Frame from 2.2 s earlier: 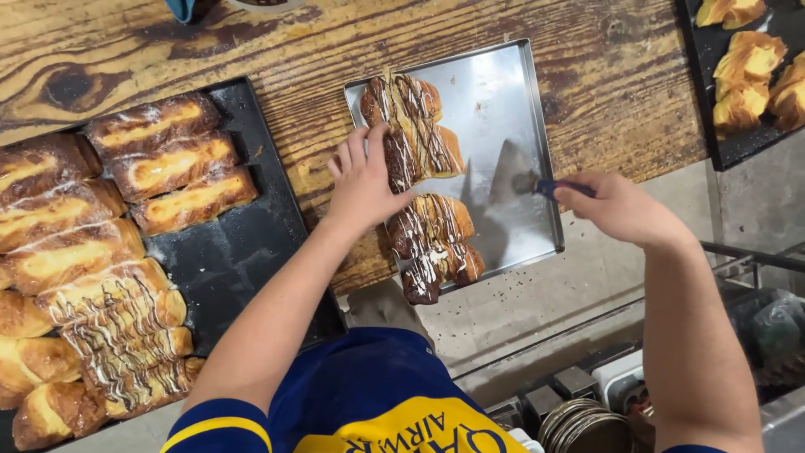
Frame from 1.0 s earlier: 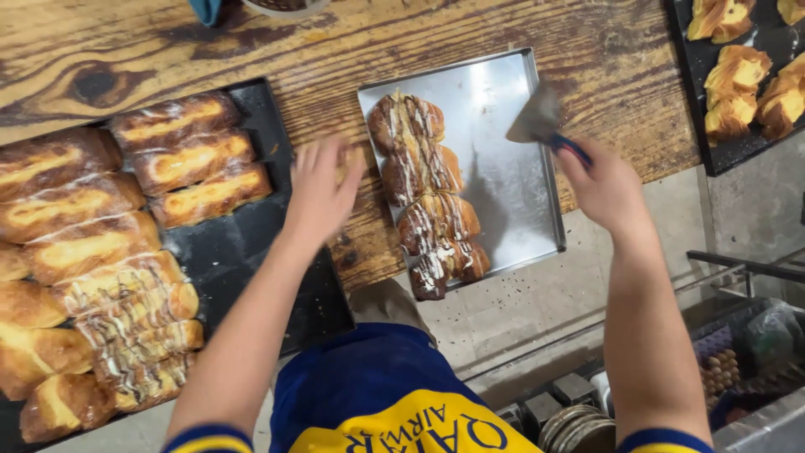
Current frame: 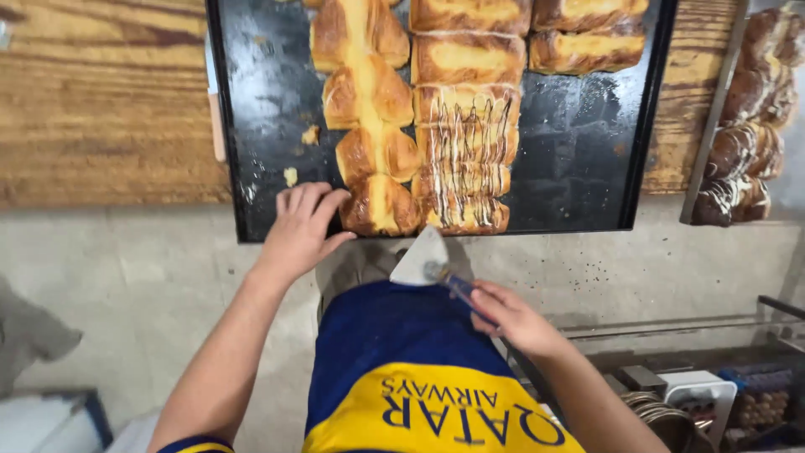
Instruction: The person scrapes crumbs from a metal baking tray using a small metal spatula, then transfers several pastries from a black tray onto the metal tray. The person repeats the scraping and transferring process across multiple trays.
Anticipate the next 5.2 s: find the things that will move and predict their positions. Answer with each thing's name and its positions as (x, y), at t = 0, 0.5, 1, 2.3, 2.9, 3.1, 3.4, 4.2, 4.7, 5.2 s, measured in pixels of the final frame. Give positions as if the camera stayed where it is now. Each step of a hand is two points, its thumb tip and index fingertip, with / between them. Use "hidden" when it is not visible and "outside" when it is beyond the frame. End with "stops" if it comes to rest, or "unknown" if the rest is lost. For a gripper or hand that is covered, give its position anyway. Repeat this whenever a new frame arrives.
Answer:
metal spatula with blue handle: (435, 271) (376, 281) (349, 256) hidden (413, 245) (456, 263) (571, 253) outside outside outside
pair of golden custard pastries: (379, 180) (379, 180) (378, 179) (369, 158) (368, 195) (393, 204) (549, 191) outside outside (792, 182)
left hand: (346, 237)/(344, 194) (355, 229)/(352, 172) (354, 229)/(354, 162) (346, 132)/(332, 121) (330, 179)/(326, 163) (358, 202)/(345, 173) (542, 199)/(538, 149) outside outside outside/(802, 142)
right hand: (475, 290)/(460, 289) (399, 298)/(385, 316) (355, 274)/(339, 273) (393, 213)/(387, 226) (409, 248)/(399, 252) (455, 267)/(433, 246) (593, 262)/(571, 239) outside outside outside

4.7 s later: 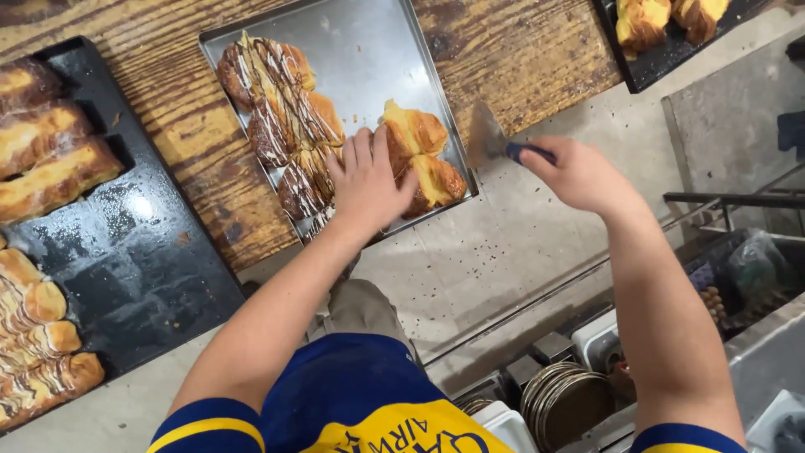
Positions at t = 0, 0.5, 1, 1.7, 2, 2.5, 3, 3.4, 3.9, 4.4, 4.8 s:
metal spatula with blue handle: (498, 145) (466, 135) (300, 230) outside outside hidden hidden hidden hidden (420, 99) (473, 69)
pair of golden custard pastries: outside outside outside outside outside outside outside (120, 306) (376, 59) (381, 52) (372, 56)
left hand: (414, 176)/(382, 128) (399, 143)/(372, 138) (100, 389)/(114, 373) outside outside outside outside (13, 298)/(42, 272) (346, 13)/(315, 14) (401, 107)/(370, 35) (372, 115)/(358, 47)
right hand: (521, 159)/(524, 155) (488, 147)/(499, 140) (343, 259)/(351, 276) outside outside outside outside (133, 364)/(130, 375) (403, 93)/(400, 112) (431, 89)/(422, 109) (496, 69)/(503, 81)

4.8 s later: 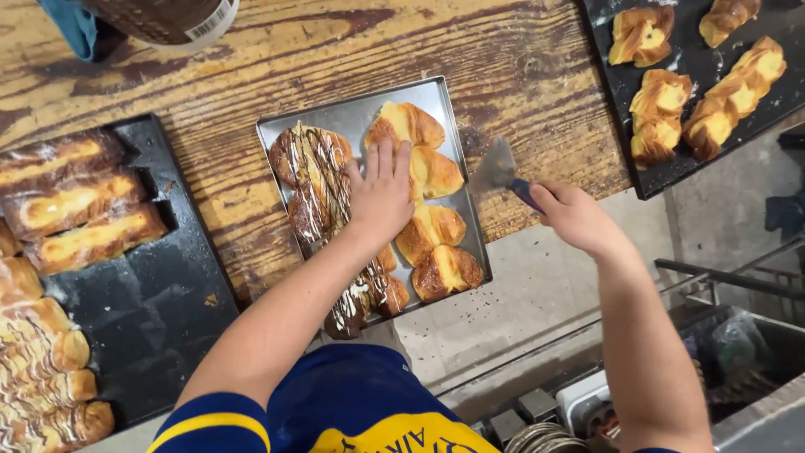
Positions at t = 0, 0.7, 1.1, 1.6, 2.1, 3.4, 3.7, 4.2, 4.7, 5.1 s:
metal spatula with blue handle: (506, 177) (379, 225) (14, 401) outside outside (465, 197) (478, 223) (45, 376) outside outside
pair of golden custard pastries: (413, 148) (425, 169) stops
single golden custard pastry: outside outside outside outside outside (422, 142) (423, 154) (423, 142) stops
left hand: (407, 205)/(404, 146) (158, 331)/(157, 318) outside outside outside (409, 197)/(391, 136) (402, 209)/(385, 140) outside outside outside
right hand: (528, 186)/(531, 189) (416, 259)/(400, 253) (89, 408)/(95, 403) outside outside (481, 217)/(478, 213) (493, 251)/(496, 243) (129, 374)/(118, 369) outside outside

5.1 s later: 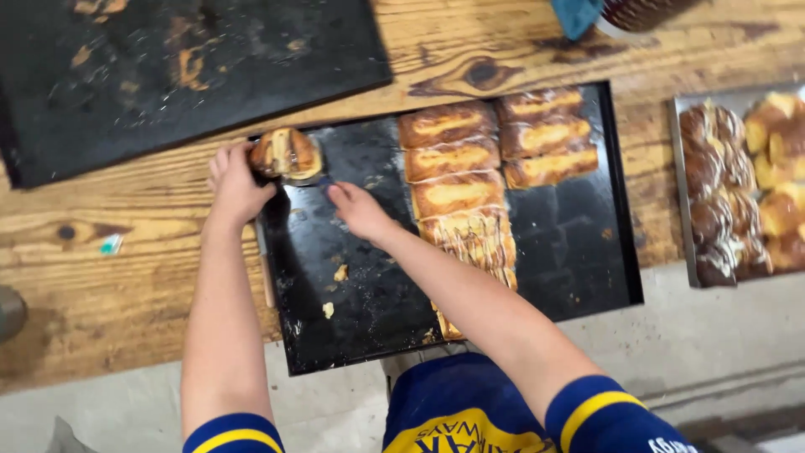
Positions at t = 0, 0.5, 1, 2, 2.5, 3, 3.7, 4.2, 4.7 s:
metal spatula with blue handle: (317, 181) (393, 208) (743, 247) outside outside stops
silver metal tray with pastries: (755, 186) (755, 186) (755, 186) (755, 186) (755, 186) (756, 173) outside outside outside
single chocolate-drizzled pastry: (287, 155) (358, 174) (703, 209) (802, 175) stops
left hand: (272, 190)/(251, 150) (343, 215)/(320, 176) (690, 242)/(687, 194) outside (677, 302)/(645, 287) (673, 280)/(657, 284) (728, 150)/(709, 145) (752, 33)/(737, 26) outside/(774, 72)
right hand: (329, 185)/(334, 184) (412, 219)/(399, 222) (761, 261)/(732, 245) outside outside outside outside outside outside

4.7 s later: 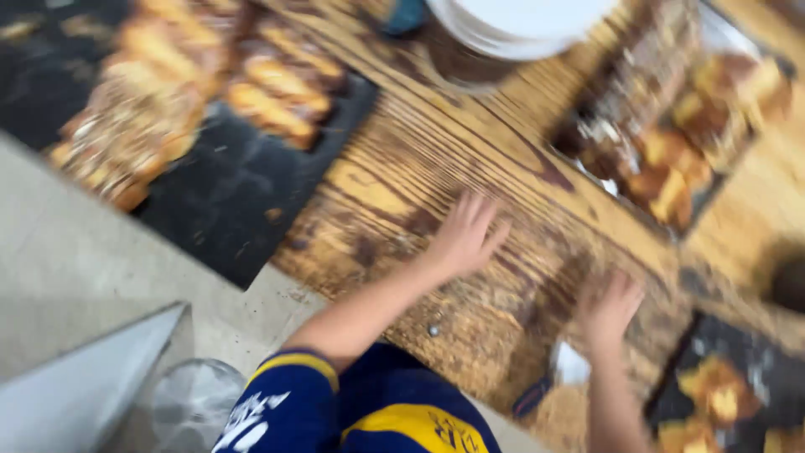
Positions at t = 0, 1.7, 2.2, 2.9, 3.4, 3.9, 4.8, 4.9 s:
metal spatula with blue handle: (556, 375) (556, 375) (556, 375) (556, 375) (556, 375) (549, 365) (405, 329) (369, 301)
empty silver metal tray: hidden outside outside (407, 360) (443, 273) (439, 277) stops
left hand: (509, 226)/(503, 200) outside unknown
right hand: (592, 284)/(611, 270) outside outside (488, 412)/(490, 399) (505, 342)/(509, 342) (521, 372)/(544, 389) (402, 342)/(420, 341) (363, 314)/(384, 312)

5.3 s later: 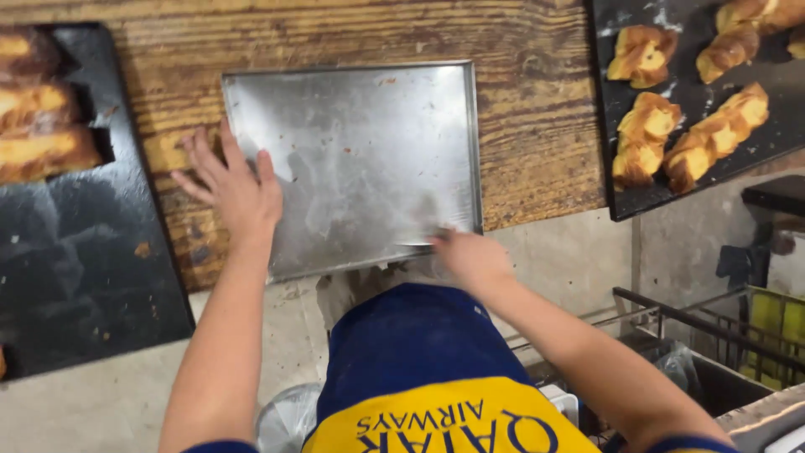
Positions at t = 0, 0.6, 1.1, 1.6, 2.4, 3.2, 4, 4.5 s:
metal spatula with blue handle: (425, 232) (403, 124) (299, 141) (298, 156) (305, 208) (475, 226) (357, 180) (479, 92)
left hand: (269, 157)/(225, 124) (273, 166)/(227, 134) (270, 153)/(226, 130) (260, 164)/(229, 134) (245, 165)/(215, 131) (236, 170)/(211, 132) (241, 165)/(211, 135) (251, 168)/(222, 137)
right hand: (426, 244)/(450, 251) (410, 131)/(425, 125) (323, 152)/(344, 154) (308, 171)/(329, 163) (322, 218)/(348, 202) (467, 236)/(487, 222) (375, 170)/(376, 150) (536, 86)/(542, 90)

